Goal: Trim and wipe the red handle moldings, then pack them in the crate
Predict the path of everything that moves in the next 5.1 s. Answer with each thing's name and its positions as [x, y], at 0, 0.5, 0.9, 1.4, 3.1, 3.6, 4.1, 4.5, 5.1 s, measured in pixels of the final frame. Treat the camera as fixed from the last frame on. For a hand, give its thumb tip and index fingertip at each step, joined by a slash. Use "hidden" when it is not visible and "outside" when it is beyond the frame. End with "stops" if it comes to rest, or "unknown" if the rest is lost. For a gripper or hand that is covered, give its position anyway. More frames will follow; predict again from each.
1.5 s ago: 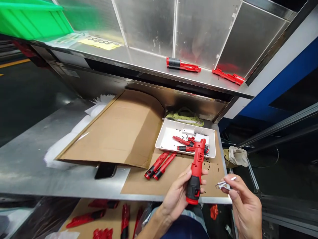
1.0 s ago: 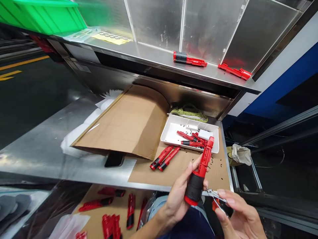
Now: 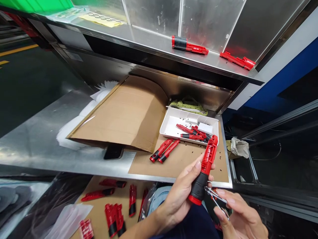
red and black handle molding: [204, 170] [207, 172] [208, 172] [208, 170] [212, 171] [213, 172] [213, 172] [211, 171] [195, 159]
metal nail clipper: [216, 198] [215, 200] [215, 199] [228, 201] [226, 201] [222, 201] [240, 208] [224, 199] [212, 159]
left hand: [204, 160]/[210, 154] [207, 161]/[212, 152] [209, 163]/[213, 153] [210, 160]/[215, 154] [214, 163]/[218, 155] [217, 168]/[218, 153] [215, 165]/[218, 155] [214, 163]/[219, 158] [192, 153]/[204, 155]
right hand: [217, 207]/[225, 203] [215, 208]/[222, 206] [216, 205]/[222, 204] [235, 219]/[240, 211] [236, 220]/[242, 216] [223, 206]/[229, 207] [232, 217]/[244, 215] [224, 205]/[232, 203] [211, 159]/[212, 156]

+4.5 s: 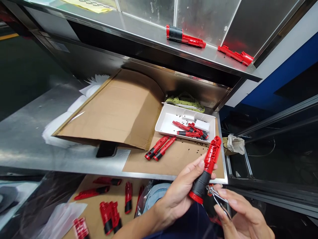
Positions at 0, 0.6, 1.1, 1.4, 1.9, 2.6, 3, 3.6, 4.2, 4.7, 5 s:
red and black handle molding: [206, 170] [189, 157] [197, 159] [195, 147] [181, 165] [186, 170] [185, 170] [190, 169] [184, 168] [191, 147] [207, 113]
metal nail clipper: [219, 198] [208, 156] hidden hidden hidden hidden hidden hidden hidden [197, 156] [197, 156]
left hand: [208, 162]/[214, 156] [187, 151]/[200, 153] [190, 147]/[198, 149] [177, 136]/[188, 133] [191, 147]/[201, 161] [200, 151]/[202, 161] [199, 150]/[202, 161] [202, 150]/[203, 159] [194, 150]/[205, 163] [201, 130]/[206, 145] [206, 118]/[205, 111]
right hand: [218, 204]/[226, 202] [207, 157]/[208, 153] [219, 144]/[211, 137] [206, 155]/[200, 152] [204, 160]/[202, 154] [202, 161]/[200, 161] [201, 160]/[201, 160] [207, 159]/[203, 158] [215, 157]/[213, 150] [219, 150]/[216, 138] [223, 149]/[222, 141]

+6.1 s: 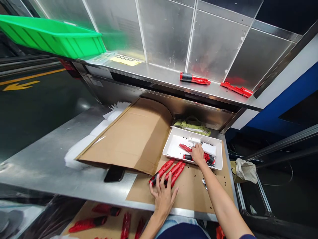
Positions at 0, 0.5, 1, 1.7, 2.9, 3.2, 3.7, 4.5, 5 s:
red and black handle molding: [189, 149] [189, 153] [217, 160] [216, 185] [211, 197] [212, 196] [213, 191] [213, 188] [213, 186]
metal nail clipper: [204, 183] [204, 183] [205, 183] [206, 182] [222, 224] [221, 224] [218, 221] [219, 220] [220, 218]
left hand: [174, 185]/[172, 175] [182, 176]/[182, 165] [198, 163]/[200, 158] [192, 172]/[198, 166] [208, 181]/[210, 169] [209, 182]/[210, 168] [212, 182]/[213, 169] stops
right hand: [189, 150]/[191, 146] [188, 149]/[189, 146] [202, 157]/[195, 161] [202, 181]/[204, 180] [224, 236]/[231, 229] [220, 236]/[226, 229] [218, 233]/[223, 228] [219, 233]/[225, 228] [219, 231]/[225, 226]

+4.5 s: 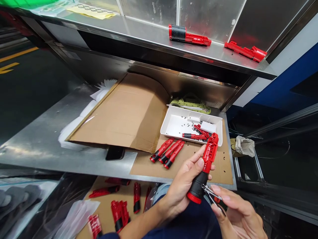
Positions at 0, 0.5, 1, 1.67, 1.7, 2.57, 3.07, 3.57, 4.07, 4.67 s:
metal nail clipper: [213, 196] [214, 195] [215, 194] [219, 196] [219, 197] [236, 202] [219, 196] [218, 196] [225, 198] [219, 197]
right hand: [213, 204]/[220, 201] [214, 202]/[220, 199] [215, 202]/[221, 198] [221, 206]/[229, 202] [220, 205]/[228, 201] [240, 217]/[246, 212] [219, 203]/[226, 201] [219, 202]/[224, 200] [227, 207]/[237, 204] [218, 202]/[224, 202]

